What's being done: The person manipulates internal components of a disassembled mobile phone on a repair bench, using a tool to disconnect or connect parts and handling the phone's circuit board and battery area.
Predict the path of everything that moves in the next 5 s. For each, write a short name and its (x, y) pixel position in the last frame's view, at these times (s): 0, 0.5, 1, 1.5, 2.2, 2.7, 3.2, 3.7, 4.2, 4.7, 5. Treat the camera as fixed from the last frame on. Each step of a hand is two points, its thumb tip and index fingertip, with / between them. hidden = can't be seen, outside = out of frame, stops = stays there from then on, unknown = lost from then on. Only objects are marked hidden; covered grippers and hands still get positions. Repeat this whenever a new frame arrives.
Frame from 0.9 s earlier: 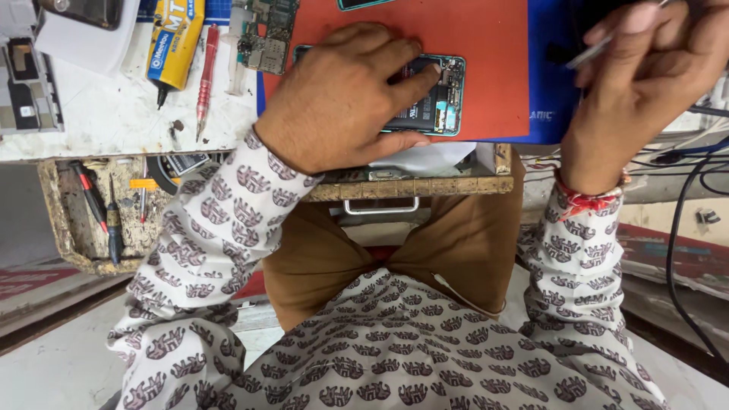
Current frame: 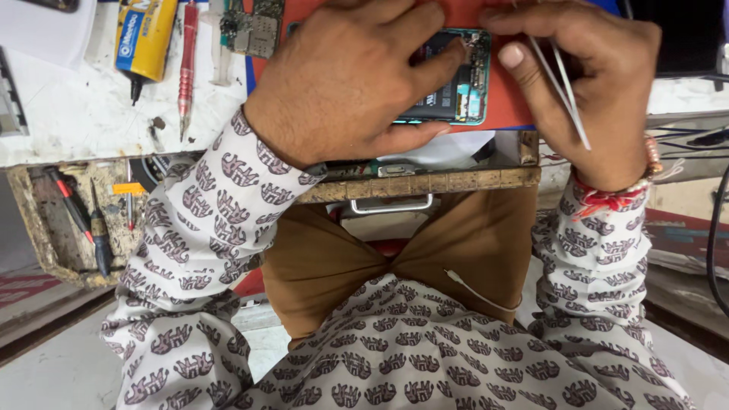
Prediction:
metal tweezers: (558, 80) (547, 81) (541, 75) (548, 82) (611, 47) (564, 45) (527, 44) (497, 43) (495, 44) (529, 47) (545, 49)
right hand: (534, 31)/(529, 6) (517, 41)/(513, 18) (504, 40)/(504, 17) (505, 48)/(503, 23) (566, 41)/(552, 23) (569, 41)/(568, 28) (557, 53)/(559, 44) (553, 59)/(555, 51) (549, 66)/(552, 59) (553, 68)/(557, 65) (552, 74)/(558, 70)

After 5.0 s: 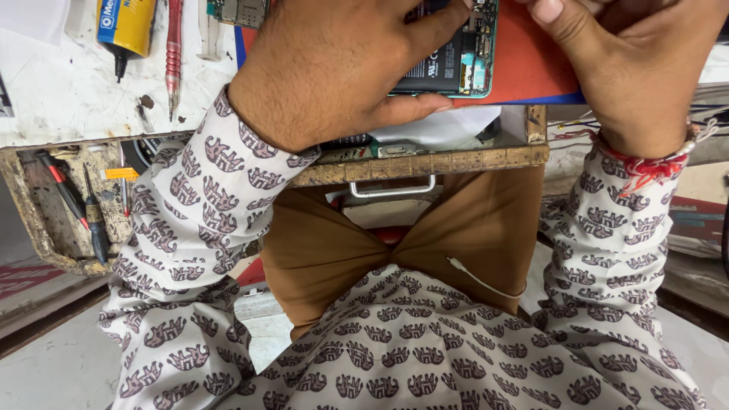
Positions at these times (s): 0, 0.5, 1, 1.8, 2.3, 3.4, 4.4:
metal tweezers: (557, 2) (597, 5) hidden hidden (587, 7) (590, 5) (594, 12)
right hand: (563, 31)/(570, 27) (553, 42)/(568, 31) (550, 37)/(561, 26) (553, 36)/(555, 24) (548, 39)/(547, 25) (550, 37)/(551, 25) (551, 35)/(553, 27)

